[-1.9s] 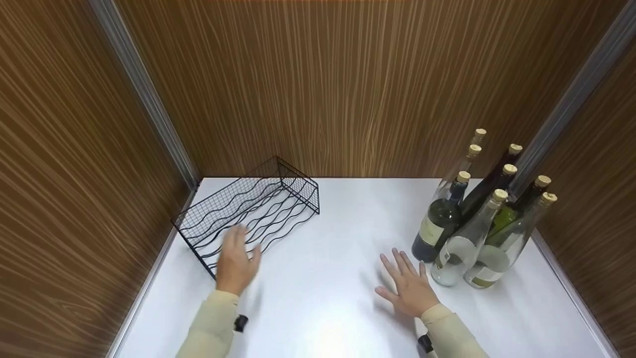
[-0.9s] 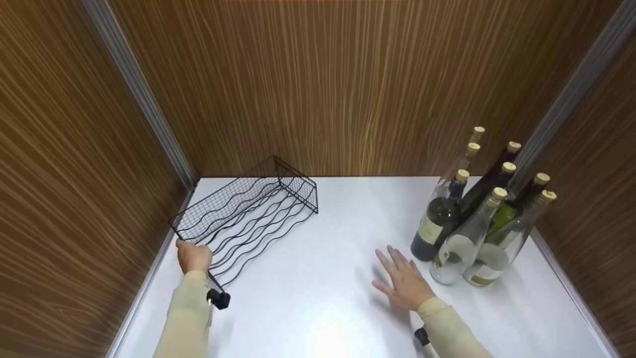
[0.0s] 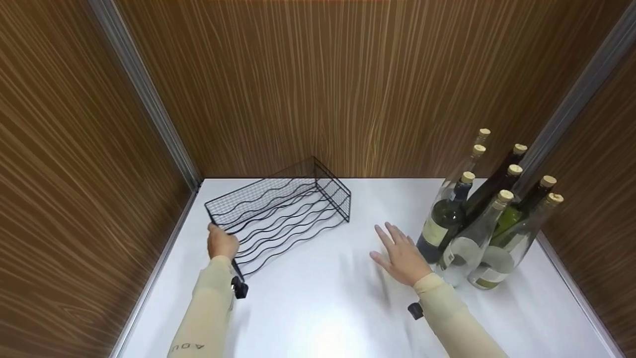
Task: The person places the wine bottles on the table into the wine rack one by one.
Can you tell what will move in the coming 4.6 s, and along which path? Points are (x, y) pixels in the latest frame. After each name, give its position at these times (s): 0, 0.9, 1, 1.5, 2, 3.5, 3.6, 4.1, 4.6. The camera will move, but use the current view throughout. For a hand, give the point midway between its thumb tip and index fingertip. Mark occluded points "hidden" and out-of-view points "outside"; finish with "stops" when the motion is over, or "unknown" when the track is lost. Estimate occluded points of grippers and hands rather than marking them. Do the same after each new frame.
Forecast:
black wire wine rack: (281, 216) (330, 221) stops
left hand: (225, 228) (273, 213) (273, 212) (273, 206) (273, 207) (274, 206) (272, 208) (265, 230) (254, 245)
right hand: (379, 237) (394, 205) (395, 204) (402, 205) (402, 205) (397, 200) (397, 201) (486, 210) (551, 217)

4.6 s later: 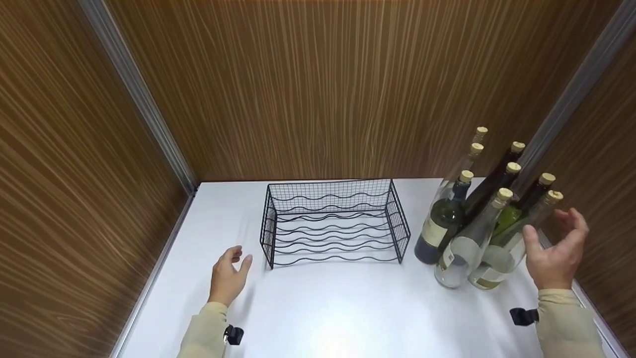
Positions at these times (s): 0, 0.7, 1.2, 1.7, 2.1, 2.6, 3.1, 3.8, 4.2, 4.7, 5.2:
clear wine bottle with white and olive label: (511, 248) (511, 248) (512, 248) (513, 251) (523, 248) (483, 260) (412, 275) (362, 297) (365, 314) (362, 311) (352, 301)
left hand: (252, 248) (253, 252) (258, 252) (261, 253) (268, 250) (271, 250) (283, 248) (331, 275) (346, 309) (342, 312) (332, 307)
right hand: (553, 215) (512, 239) (507, 246) (508, 249) (520, 245) (481, 261) (417, 276) (377, 296) (366, 312) (360, 308) (376, 270)

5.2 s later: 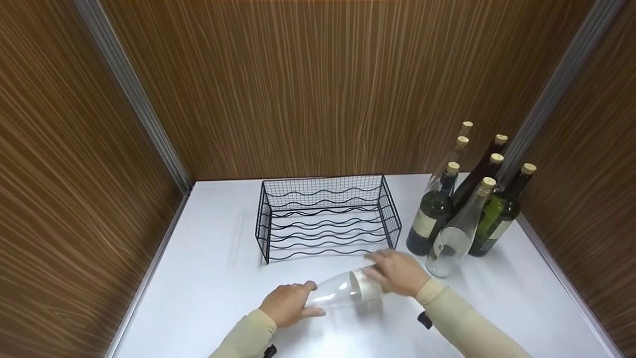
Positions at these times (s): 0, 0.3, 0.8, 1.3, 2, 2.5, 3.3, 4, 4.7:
clear wine bottle with white and olive label: (345, 289) (337, 280) (328, 270) (321, 254) (306, 240) (290, 235) (280, 242) stops
left hand: (326, 297) (319, 292) (313, 285) (310, 273) (306, 257) (301, 254) (292, 261) (286, 269) (286, 264)
right hand: (369, 260) (387, 216) (391, 204) (388, 209) stops

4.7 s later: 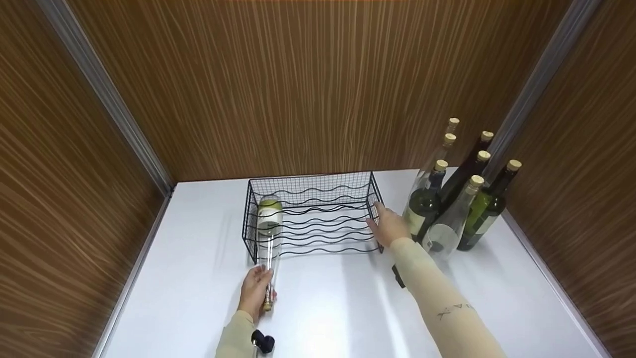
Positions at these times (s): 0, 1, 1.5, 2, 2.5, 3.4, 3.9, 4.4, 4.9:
clear wine bottle with white label: (446, 231) (446, 231) (446, 231) (446, 231) (446, 231) (446, 231) (444, 232) (441, 235) (425, 243)
left hand: (275, 264) (273, 263) (273, 263) (270, 264) (251, 261) (237, 255) (241, 256) (254, 257) (262, 259)
right hand: (376, 208) (376, 208) (375, 208) (376, 205) (401, 208) (474, 198) (455, 210) (446, 218) (425, 226)

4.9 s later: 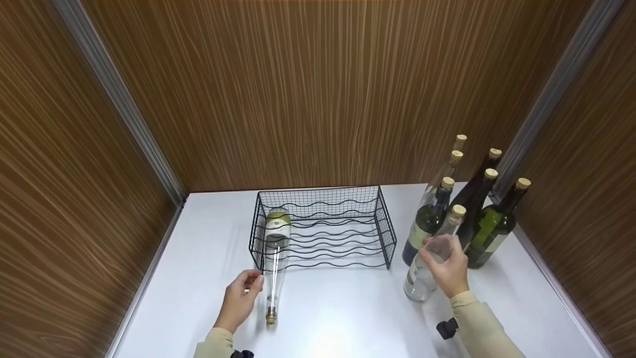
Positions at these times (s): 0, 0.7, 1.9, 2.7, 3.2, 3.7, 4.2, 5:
clear wine bottle with white label: (431, 261) (394, 272) (390, 271) (379, 270) (376, 266) (380, 261) (380, 257) (362, 293)
left hand: (269, 272) (275, 271) (277, 271) (277, 270) (280, 271) (279, 270) (281, 266) (311, 273)
right hand: (432, 243) (393, 258) (387, 282) (384, 281) (385, 276) (390, 271) (396, 268) (391, 294)

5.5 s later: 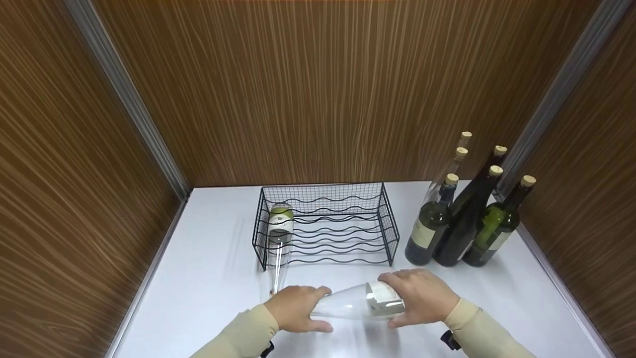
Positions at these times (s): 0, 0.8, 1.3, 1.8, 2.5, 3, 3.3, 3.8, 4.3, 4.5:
clear wine bottle with white label: (356, 302) (356, 308) (348, 299) (349, 283) (338, 267) (320, 255) (317, 254) (309, 251) stops
left hand: (337, 307) (339, 316) (332, 314) (331, 306) (331, 292) (324, 277) (322, 273) (319, 272) stops
right hand: (389, 300) (385, 302) (382, 255) (385, 218) stops

